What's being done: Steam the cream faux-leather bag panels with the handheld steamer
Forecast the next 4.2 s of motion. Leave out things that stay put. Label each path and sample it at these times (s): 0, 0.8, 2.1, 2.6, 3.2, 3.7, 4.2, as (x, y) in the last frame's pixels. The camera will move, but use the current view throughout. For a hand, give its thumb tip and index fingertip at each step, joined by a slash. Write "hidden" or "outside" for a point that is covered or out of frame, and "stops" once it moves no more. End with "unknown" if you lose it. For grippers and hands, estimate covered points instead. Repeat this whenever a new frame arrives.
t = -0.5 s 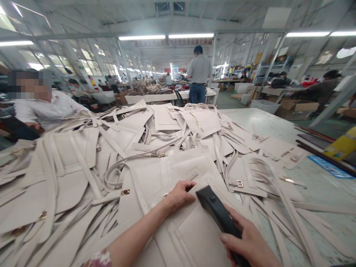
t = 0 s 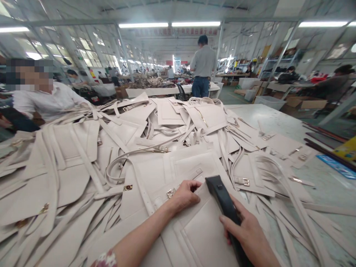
black handheld steamer: (225, 204) (232, 207) hidden (232, 205) stops
cream faux-leather bag panel with zipper and buckles: (186, 236) (187, 235) (191, 228) (190, 230) (189, 231) stops
left hand: (198, 202)/(207, 191) (203, 188)/(205, 189) (206, 184)/(206, 185) (203, 184)/(204, 185) (201, 183)/(202, 183) (201, 186)/(203, 188) (203, 185)/(205, 185)
right hand: (223, 216)/(225, 195) (227, 221)/(236, 203) unknown

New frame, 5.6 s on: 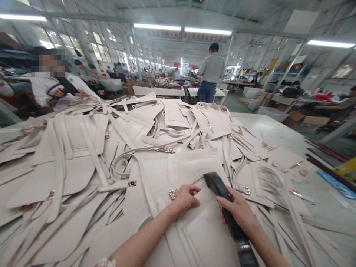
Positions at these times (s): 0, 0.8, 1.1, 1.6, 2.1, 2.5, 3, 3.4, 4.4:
black handheld steamer: (225, 202) (239, 213) (248, 206) (241, 201) (251, 208) (297, 255) outside (246, 264) (229, 256)
cream faux-leather bag panel with zipper and buckles: (186, 234) (192, 234) (191, 234) (188, 231) (193, 243) outside outside outside outside
left hand: (197, 207)/(204, 196) (212, 196)/(218, 188) (209, 195)/(218, 187) (208, 196)/(218, 187) (193, 214)/(198, 203) (177, 243)/(182, 221) outside/(157, 257) outside/(171, 262) outside/(178, 243)
right hand: (219, 198)/(219, 190) (238, 214)/(233, 204) (242, 206)/(242, 195) (235, 196)/(233, 193) (242, 203)/(242, 191) outside/(292, 240) outside outside/(235, 256) outside/(221, 242)

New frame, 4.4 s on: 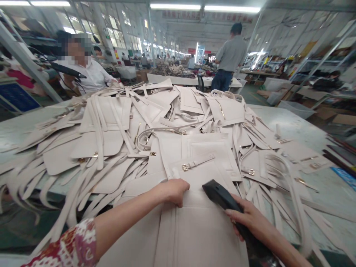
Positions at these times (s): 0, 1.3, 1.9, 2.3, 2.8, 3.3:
black handheld steamer: (227, 203) (236, 209) (236, 209) (235, 208) (236, 208) (235, 221)
cream faux-leather bag panel with zipper and buckles: (179, 234) hidden (186, 231) stops
right hand: (227, 212)/(222, 196) (232, 215)/(243, 198) (231, 215)/(243, 198) (231, 215)/(244, 198) (231, 214)/(243, 198) (246, 244)/(235, 215)

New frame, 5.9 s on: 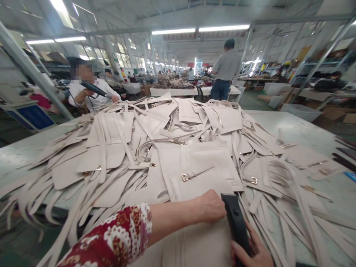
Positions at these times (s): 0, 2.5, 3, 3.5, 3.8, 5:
black handheld steamer: (237, 225) hidden (213, 218) (215, 218) (251, 220) (211, 169)
cream faux-leather bag panel with zipper and buckles: (184, 241) (169, 198) (164, 198) (165, 199) (165, 200) (166, 206)
left hand: (217, 213)/(214, 217) (188, 220)/(193, 213) (186, 215)/(193, 202) (187, 214)/(192, 209) (187, 215)/(192, 208) (185, 238)/(180, 237)

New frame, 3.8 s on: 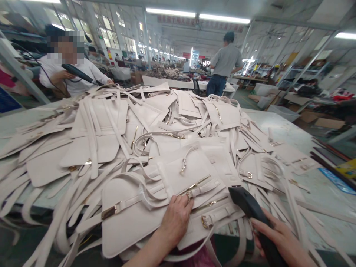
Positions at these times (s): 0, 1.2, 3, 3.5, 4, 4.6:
black handheld steamer: (252, 212) (214, 164) hidden hidden (216, 187) (215, 174)
cream faux-leather bag panel with zipper and buckles: (167, 196) (168, 201) (165, 204) (168, 205) (163, 200) (169, 196)
left hand: (190, 210)/(195, 203) (188, 232)/(183, 231) (159, 230)/(163, 235) (155, 223)/(161, 232) (159, 231)/(163, 235) (166, 223)/(165, 225)
right hand: (250, 217)/(248, 208) (210, 161)/(212, 162) unknown

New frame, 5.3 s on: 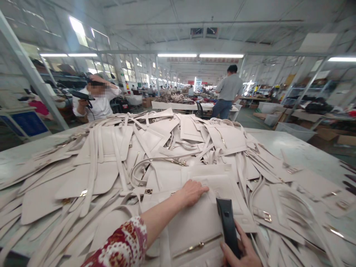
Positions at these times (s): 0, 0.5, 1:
black handheld steamer: (229, 226) (221, 213) (214, 201)
left hand: (200, 193)/(206, 193) (197, 194)/(201, 193) (190, 192)/(199, 179)

